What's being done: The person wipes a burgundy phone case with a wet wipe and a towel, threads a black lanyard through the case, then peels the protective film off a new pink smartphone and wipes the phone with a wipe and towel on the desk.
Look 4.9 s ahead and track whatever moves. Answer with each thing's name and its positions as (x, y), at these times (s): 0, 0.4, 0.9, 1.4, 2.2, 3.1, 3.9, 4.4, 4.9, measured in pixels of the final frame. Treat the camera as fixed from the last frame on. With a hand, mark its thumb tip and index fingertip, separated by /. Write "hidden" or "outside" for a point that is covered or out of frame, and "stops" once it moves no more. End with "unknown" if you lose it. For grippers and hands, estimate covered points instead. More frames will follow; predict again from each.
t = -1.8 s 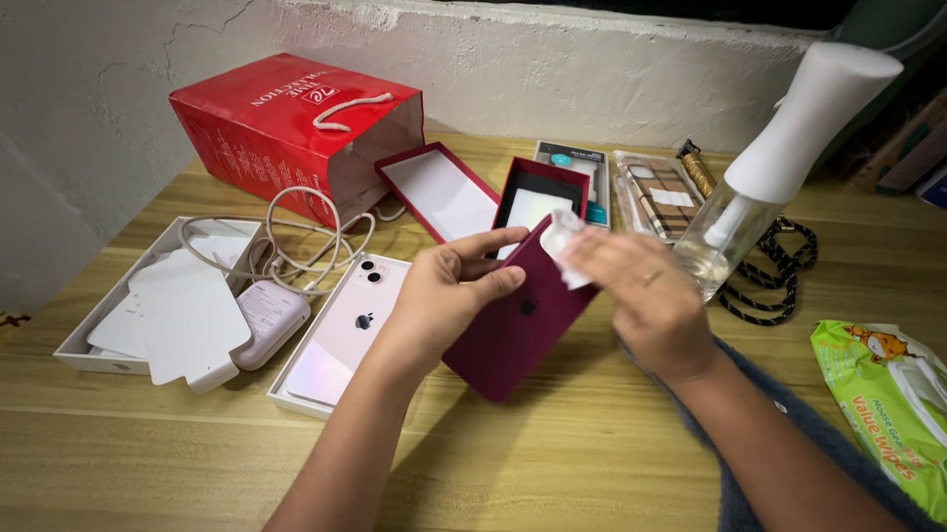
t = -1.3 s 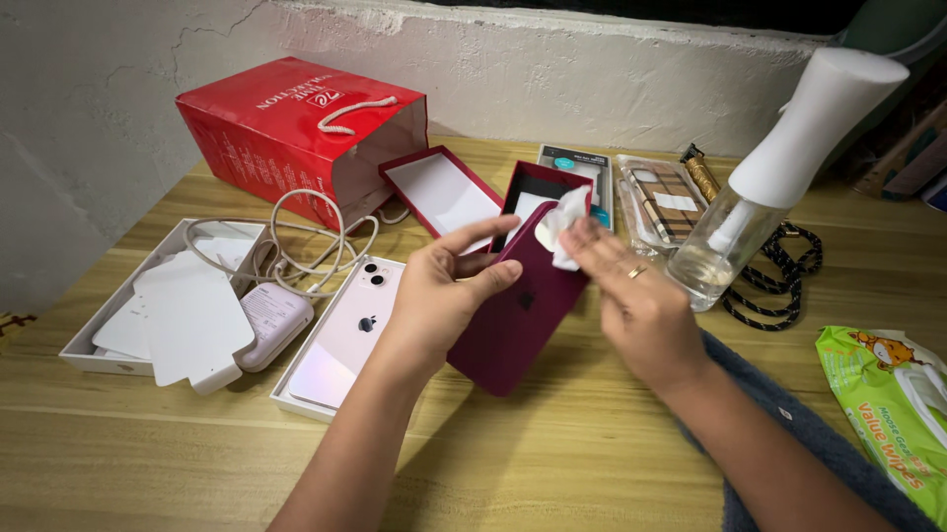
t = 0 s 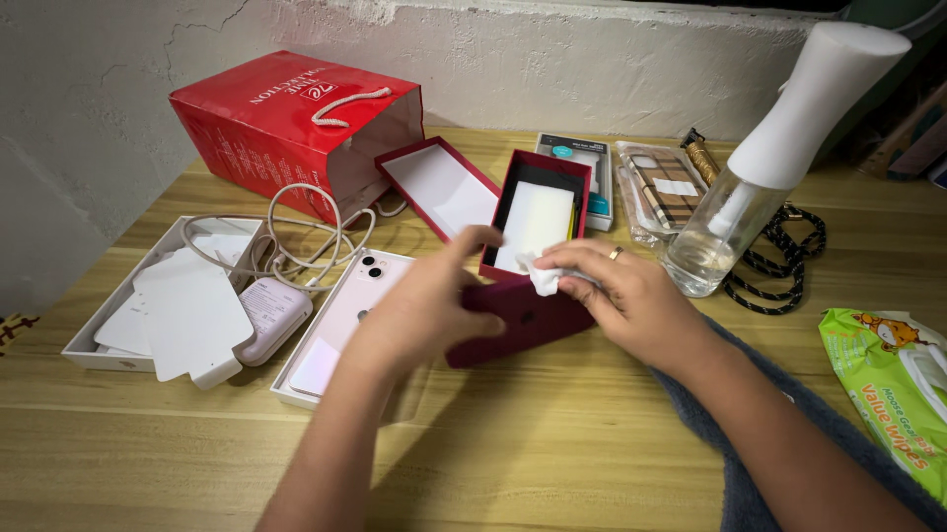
burgundy phone case: (524, 318) (523, 285) (528, 299) (554, 264) (551, 286) (569, 272) (551, 289) (538, 278) (522, 286)
white wet wipe: (545, 275) (569, 259) (536, 249) (601, 208) (559, 194) (644, 200) (597, 229) (569, 246) (553, 268)
left hand: (504, 333)/(503, 240) (511, 255)/(466, 198) (538, 266)/(504, 208) (547, 257)/(493, 202) (552, 262)/(540, 184) (532, 309)/(512, 225) (541, 263)/(523, 212) (521, 236)/(501, 192) (507, 226)/(495, 182)
right hand: (560, 287)/(540, 261) (574, 255)/(558, 237) (543, 247)/(527, 225) (588, 217)/(576, 187) (595, 224)/(575, 182) (631, 208)/(612, 183) (570, 254)/(536, 223) (566, 257)/(550, 221) (543, 270)/(548, 240)

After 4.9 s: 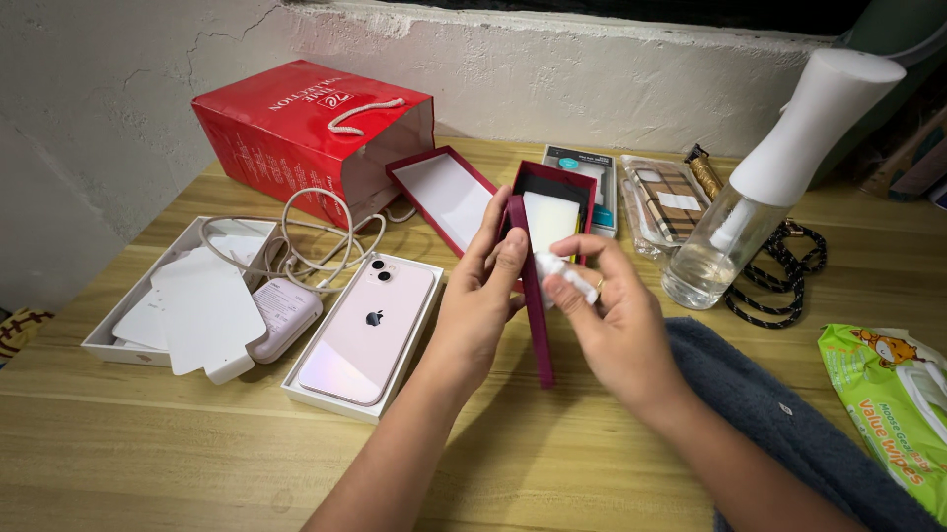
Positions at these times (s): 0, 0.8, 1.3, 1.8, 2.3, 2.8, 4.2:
burgundy phone case: (531, 293) (504, 303) (469, 276) (517, 338) (527, 350) (527, 352) (521, 320)
white wet wipe: (562, 276) (502, 284) (485, 356) (562, 241) (559, 251) (567, 253) (572, 273)
left hand: (518, 235)/(507, 192) (460, 213)/(474, 179) (416, 209)/(432, 183) (515, 238)/(561, 270) (528, 249)/(526, 231) (544, 250)/(535, 212) (526, 233)/(550, 241)
right hand: (553, 278)/(558, 249) (518, 315)/(514, 284) (520, 371)/(505, 362) (588, 253)/(584, 234) (563, 259)/(563, 235) (568, 258)/(563, 237) (562, 273)/(555, 288)

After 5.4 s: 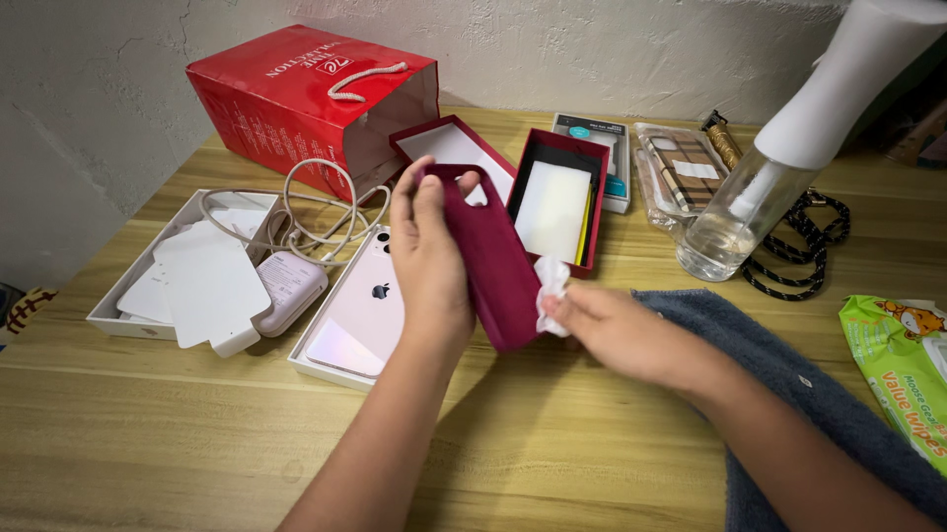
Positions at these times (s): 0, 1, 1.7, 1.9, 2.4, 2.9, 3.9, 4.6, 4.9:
burgundy phone case: (485, 259) (468, 253) (552, 298) (558, 297) (571, 274) (551, 255) (522, 269) (523, 290) (516, 296)
white wet wipe: (552, 294) (506, 326) (621, 262) (627, 278) (633, 268) (640, 242) hidden (647, 230) (647, 230)
blue-gray towel: (792, 406) (792, 406) (792, 406) (792, 406) (792, 406) (792, 406) (685, 392) (693, 371) (709, 372)
left hand: (426, 183)/(432, 161) (384, 214)/(389, 191) (525, 231)/(517, 200) (536, 231)/(526, 193) (607, 289)/(551, 215) (579, 265)/(506, 188) (504, 244)/(503, 164) (497, 199)/(526, 166) (484, 199)/(502, 165)
right hand: (546, 300)/(555, 329) (534, 336)/(523, 317) (611, 244)/(608, 226) (585, 265)/(601, 263) (596, 241)/(591, 249) (616, 224)/(617, 186) (621, 178)/(604, 152) (537, 238)/(532, 183) (543, 291)/(510, 233)

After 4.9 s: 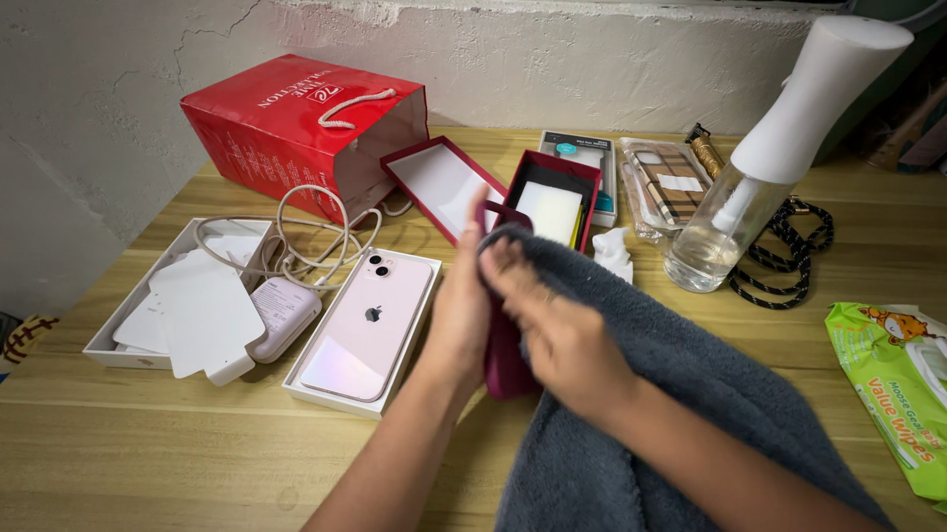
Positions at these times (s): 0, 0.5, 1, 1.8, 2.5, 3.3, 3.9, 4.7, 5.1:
burgundy phone case: (503, 313) (457, 270) (510, 291) (458, 268) (513, 297) (458, 268) (437, 253) (461, 261) (476, 271)
blue-gray towel: (673, 392) (685, 411) (655, 419) (688, 407) (651, 422) (683, 418) (675, 415) (671, 409) (672, 437)
left hand: (467, 221)/(485, 186) (401, 205)/(424, 178) (470, 204)/(505, 183) (407, 185)/(431, 164) (483, 217)/(493, 196) (388, 215)/(392, 193) (355, 219)/(352, 194) (404, 212)/(405, 186) (426, 211)/(432, 188)
right hand: (528, 308)/(493, 254) (528, 399)/(458, 368) (566, 216)/(554, 182) (538, 368)/(491, 349) (544, 235)/(544, 195) (526, 314)/(524, 272) (516, 394)/(459, 340) (520, 353)/(475, 307) (543, 313)/(496, 270)

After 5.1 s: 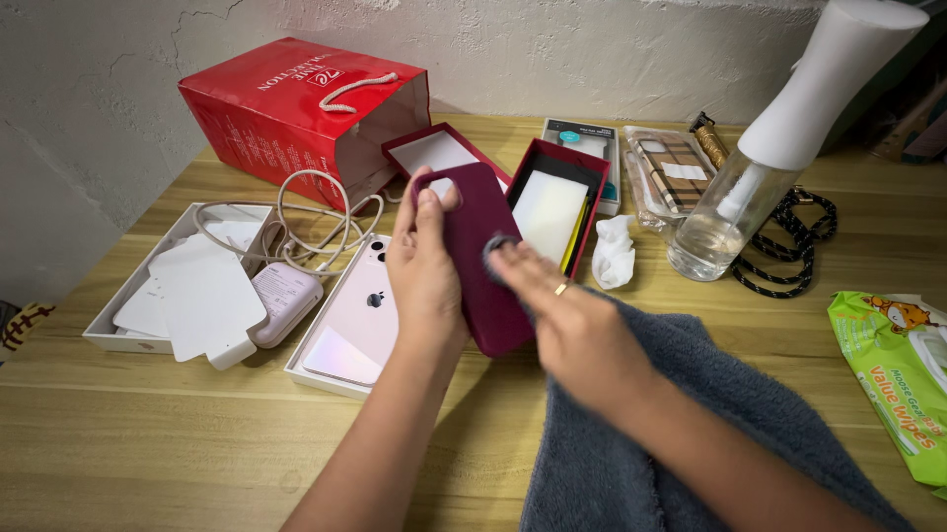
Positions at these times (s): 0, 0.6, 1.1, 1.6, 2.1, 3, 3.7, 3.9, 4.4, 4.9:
burgundy phone case: (476, 259) (496, 272) (502, 286) (538, 314) (538, 339) (464, 255) (489, 260) (491, 262) (496, 255) (555, 237)
blue-gray towel: (681, 421) (681, 420) (684, 409) (668, 435) (655, 429) (717, 425) (701, 428) (692, 427) (684, 434) (692, 428)
left hand: (426, 196)/(431, 173) (450, 197)/(457, 174) (466, 208)/(479, 194) (526, 228)/(547, 218) (548, 252)/(560, 244) (401, 196)/(406, 179) (426, 204)/(426, 185) (425, 201)/(422, 180) (428, 208)/(430, 188) (513, 221)/(470, 191)
right hand: (544, 300)/(497, 256) (547, 299)/(493, 261) (534, 312)/(494, 276) (593, 244)/(571, 210) (596, 235)/(570, 216) (560, 428)/(521, 438) (546, 302)/(537, 262) (555, 298)/(549, 296) (581, 269)/(559, 258) (641, 231)/(626, 230)

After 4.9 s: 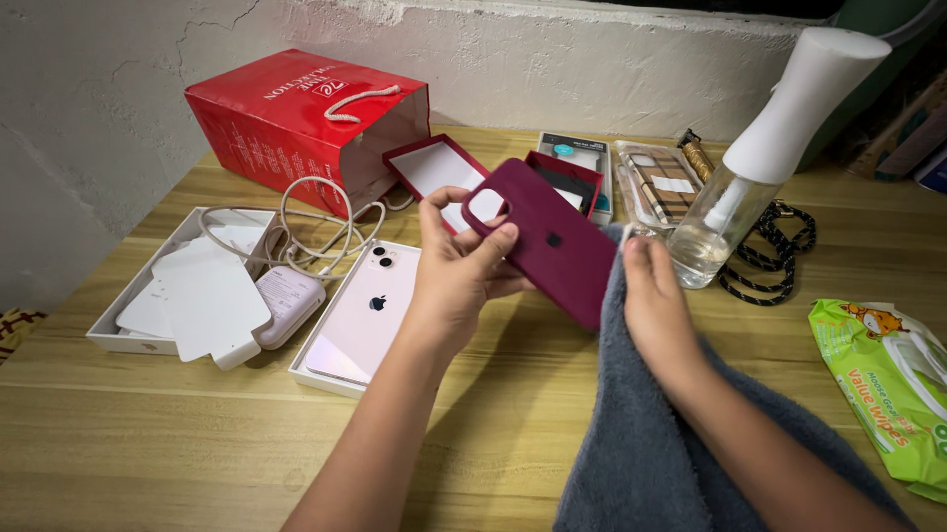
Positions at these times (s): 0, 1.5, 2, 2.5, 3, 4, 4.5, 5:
burgundy phone case: (550, 242) (528, 242) (497, 249) (503, 246) (504, 246) (490, 243) (496, 263) (489, 265)
blue-gray towel: (681, 429) (704, 434) (686, 448) (697, 466) (610, 419) stops
left hand: (510, 226)/(469, 197) (485, 227)/(470, 207) (453, 224)/(445, 208) (458, 221)/(449, 205) (461, 222)/(450, 207) (456, 212)/(443, 192) (474, 233)/(473, 201) (469, 233)/(454, 190)
right hand: (632, 238)/(618, 237) (513, 384)/(492, 343) (588, 295)/(547, 282) (555, 388)/(560, 351) (548, 325)/(567, 298) (577, 192)/(586, 185) (564, 163)/(571, 162) (578, 186)/(570, 185)

